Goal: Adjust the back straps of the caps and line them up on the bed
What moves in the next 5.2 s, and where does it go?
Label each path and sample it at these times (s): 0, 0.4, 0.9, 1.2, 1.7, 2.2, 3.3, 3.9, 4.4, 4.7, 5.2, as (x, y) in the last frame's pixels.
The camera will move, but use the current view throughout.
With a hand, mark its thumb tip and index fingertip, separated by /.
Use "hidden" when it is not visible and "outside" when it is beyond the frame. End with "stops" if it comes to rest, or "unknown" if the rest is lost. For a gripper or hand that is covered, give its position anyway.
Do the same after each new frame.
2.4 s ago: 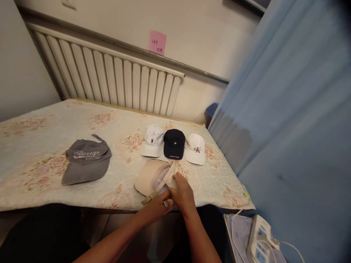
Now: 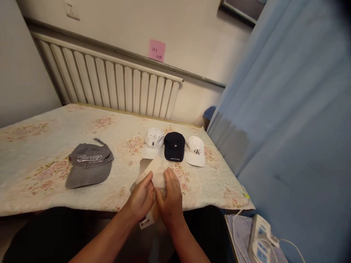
beige baseball cap: (153, 178) (151, 179) (153, 183) (146, 185) (148, 183) (145, 174) (149, 179) (150, 180) stops
left hand: (155, 174)/(160, 168) (164, 180)/(169, 176) (152, 169)/(165, 170) (157, 173)/(162, 179) (147, 174)/(155, 169) (150, 171)/(152, 163) (148, 176)/(157, 172) (150, 180)/(159, 175) (150, 181)/(159, 177) (151, 182)/(160, 180) (152, 181)/(163, 178)
right hand: (159, 189)/(166, 172) (163, 187)/(163, 175) (164, 191)/(158, 181) (153, 201)/(146, 191) (157, 190)/(162, 171) (148, 186)/(154, 167) (153, 193)/(158, 175) (154, 192)/(159, 175) (152, 203)/(152, 195) (154, 203)/(151, 195) (157, 205)/(153, 194)

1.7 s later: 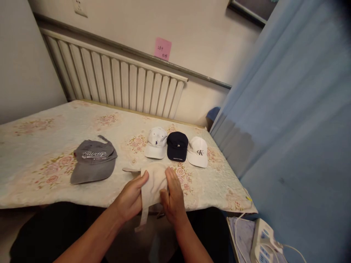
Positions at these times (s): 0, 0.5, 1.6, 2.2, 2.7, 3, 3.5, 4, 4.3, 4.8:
beige baseball cap: (153, 182) (150, 173) (153, 178) (154, 179) (155, 180) (156, 180) (156, 180) (155, 184) (154, 184) (147, 180)
left hand: (152, 173)/(160, 168) (154, 170)/(156, 162) (153, 175)/(161, 171) (154, 179)/(162, 174) (155, 180)/(163, 176) (155, 181)/(164, 179) (156, 180)/(167, 178) (144, 174)/(155, 170) (146, 175)/(157, 172) (151, 179)/(160, 174)
right hand: (161, 190)/(167, 171) (152, 185)/(159, 166) (156, 192)/(162, 175) (158, 191)/(163, 175) (156, 202)/(156, 194) (158, 202)/(155, 194) (161, 204)/(157, 193) (163, 209)/(155, 202) (156, 210)/(155, 204) (151, 194)/(151, 178)

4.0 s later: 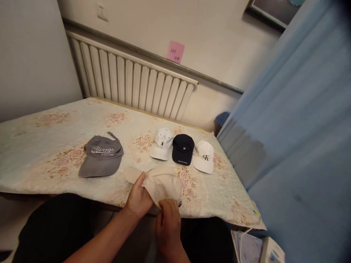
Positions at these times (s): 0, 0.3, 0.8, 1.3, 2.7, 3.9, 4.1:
beige baseball cap: (160, 186) (159, 186) (152, 180) (151, 179) (150, 181) (152, 204) (153, 203)
left hand: (149, 174)/(160, 171) (151, 175)/(162, 173) (156, 180)/(165, 176) (157, 181)/(165, 174) (159, 198)/(163, 204) (139, 184)/(150, 180) (138, 182)/(150, 179)
right hand: (165, 213)/(158, 204) (159, 213)/(158, 206) (155, 195)/(157, 179) (157, 192)/(162, 176) (155, 194)/(153, 179) (170, 193)/(162, 193) (172, 193)/(162, 195)

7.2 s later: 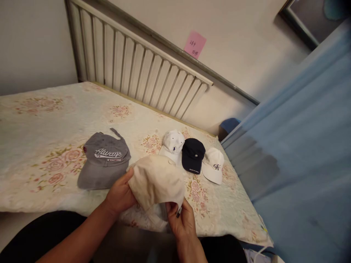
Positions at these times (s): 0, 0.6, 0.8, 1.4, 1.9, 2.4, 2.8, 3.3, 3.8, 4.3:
beige baseball cap: (157, 183) (153, 172) (153, 170) (176, 177) (192, 186) (194, 186) (194, 182) (193, 183) (194, 184) (193, 186)
left hand: (137, 171)/(149, 171) (137, 171)/(145, 166) (136, 171)/(147, 167) (153, 169)/(165, 165) (189, 192)/(192, 194) (195, 190)/(196, 189) (211, 193)/(206, 186) (210, 194)/(207, 194) (211, 196)/(206, 199) (210, 198)/(207, 203)

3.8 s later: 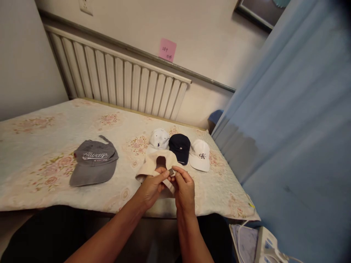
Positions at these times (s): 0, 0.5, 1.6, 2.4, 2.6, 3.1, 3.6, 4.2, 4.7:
left hand: (169, 172)/(168, 176) (168, 173)/(167, 178) (162, 178)/(159, 177) (160, 173)/(159, 174) (154, 179)/(152, 182) (165, 187)/(168, 184) (167, 183)/(165, 190) (171, 182)/(169, 188) (171, 181)/(168, 186)
right hand: (176, 172)/(174, 167) (170, 178)/(168, 170) (172, 179)/(171, 173) (170, 180)/(170, 174) (170, 180)/(170, 174) (168, 183)/(167, 176) (178, 178)/(178, 174) (178, 179)/(177, 173) (176, 180)/(176, 174)

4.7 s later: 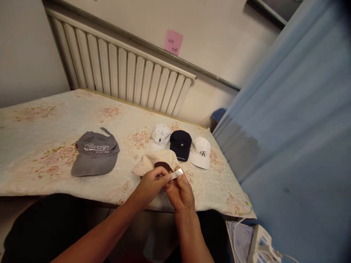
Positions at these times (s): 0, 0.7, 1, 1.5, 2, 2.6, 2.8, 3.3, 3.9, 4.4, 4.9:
left hand: (173, 176)/(169, 181) (171, 175)/(169, 180) (171, 175)/(168, 180) (170, 177)/(166, 179) (164, 180)/(162, 175) (159, 176)/(160, 173) (162, 177)/(161, 176) (165, 176)/(167, 174) (175, 183)/(174, 171) (178, 181)/(174, 177) (175, 182)/(171, 176)
right hand: (177, 175)/(177, 169) (176, 176)/(175, 170) (173, 177)/(173, 171) (171, 178)/(171, 174) (174, 177)/(176, 172) (177, 177)/(178, 172) (176, 177)/(178, 172) (176, 178)/(178, 172) (180, 174)/(179, 175) (180, 177)/(179, 179) (185, 176)/(184, 178)

